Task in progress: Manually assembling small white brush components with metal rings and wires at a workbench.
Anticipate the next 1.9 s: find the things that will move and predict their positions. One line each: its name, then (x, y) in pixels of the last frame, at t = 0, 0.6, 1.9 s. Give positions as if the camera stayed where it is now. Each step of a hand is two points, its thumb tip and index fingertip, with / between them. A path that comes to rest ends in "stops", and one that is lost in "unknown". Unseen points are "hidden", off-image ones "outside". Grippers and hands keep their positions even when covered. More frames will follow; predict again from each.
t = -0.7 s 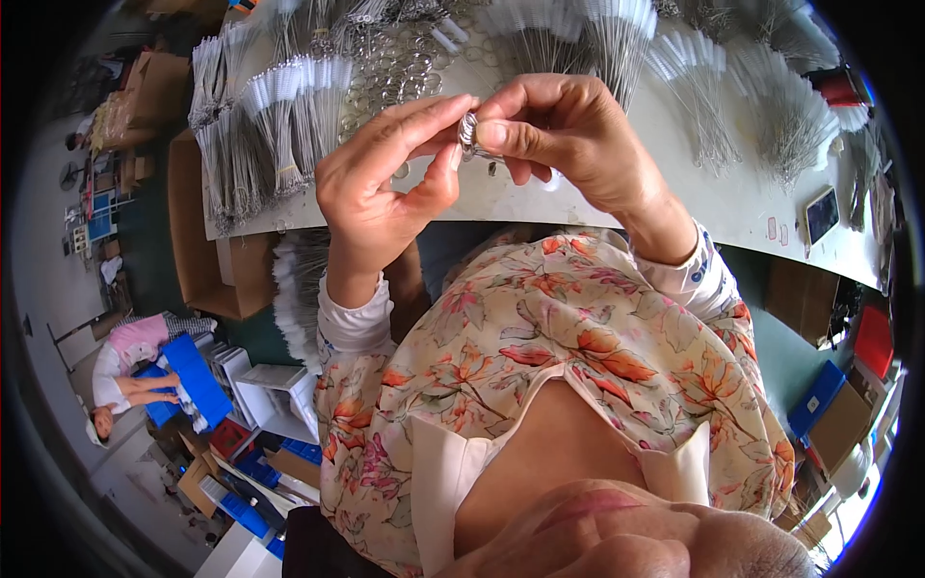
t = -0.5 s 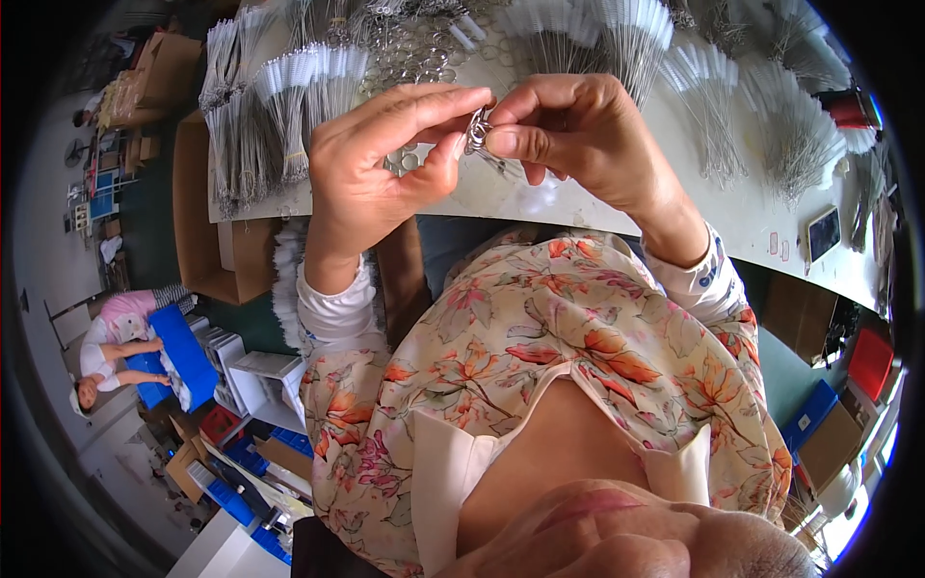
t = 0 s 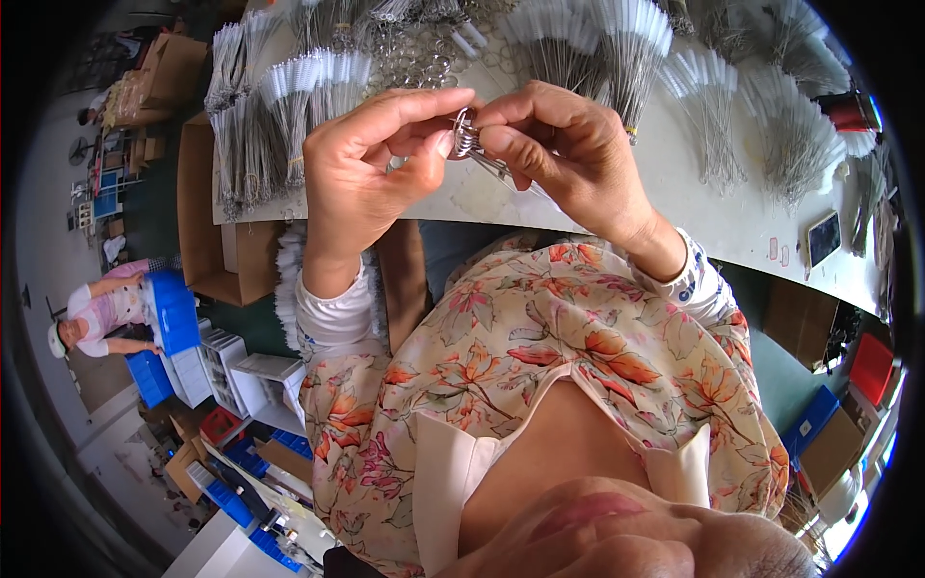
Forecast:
bunch of small white wire brushes on a metal ring: (465, 140) (461, 146) (412, 137)
left hand: (446, 134)/(460, 91) (446, 129)/(451, 108) (373, 109)/(407, 103)
right hand: (488, 143)/(480, 130) (488, 146)/(481, 137) (436, 163)/(438, 144)

